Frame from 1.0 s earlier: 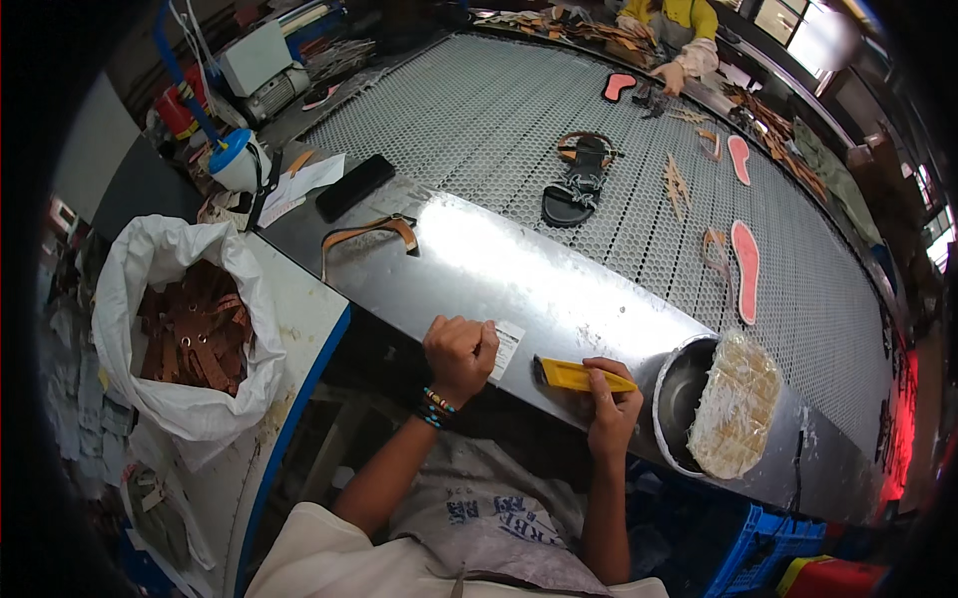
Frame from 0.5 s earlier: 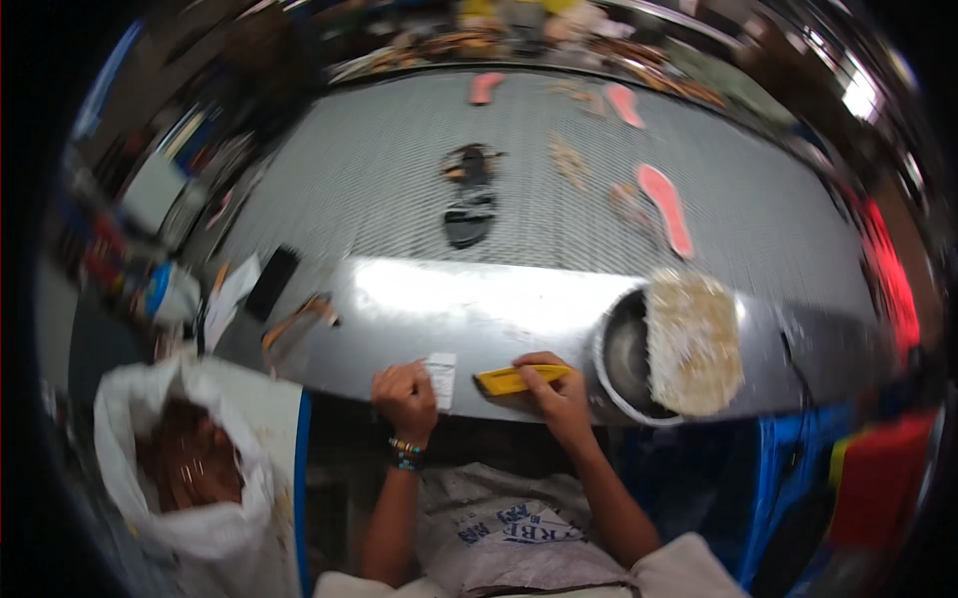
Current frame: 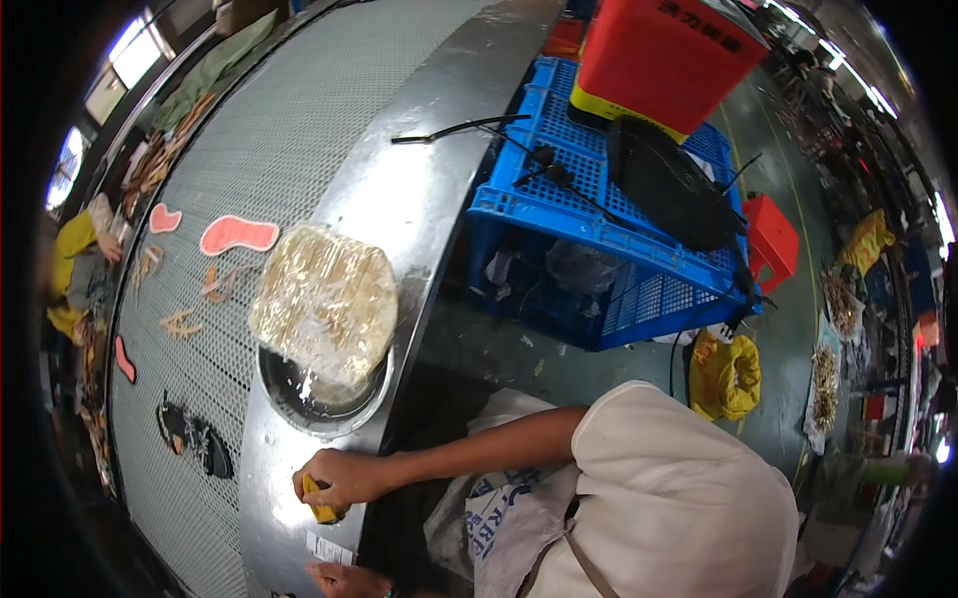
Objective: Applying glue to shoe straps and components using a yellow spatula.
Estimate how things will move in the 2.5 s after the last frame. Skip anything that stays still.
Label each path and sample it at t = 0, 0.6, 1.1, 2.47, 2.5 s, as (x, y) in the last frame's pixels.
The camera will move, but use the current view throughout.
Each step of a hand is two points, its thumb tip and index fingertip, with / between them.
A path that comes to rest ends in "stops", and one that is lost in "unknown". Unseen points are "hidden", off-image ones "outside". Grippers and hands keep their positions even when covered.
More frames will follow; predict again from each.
yellow glue spatula: (319, 501) (321, 503) (332, 508) (308, 327) (320, 316)
left hand: (308, 564)/(319, 561) (309, 559)/(334, 567) (321, 563)/(333, 565) (332, 564)/(338, 564) (331, 563)/(337, 563)
right hand: (310, 504)/(309, 498) (313, 508)/(310, 503) (323, 509)/(321, 505) (297, 314)/(301, 283) (309, 301)/(315, 268)

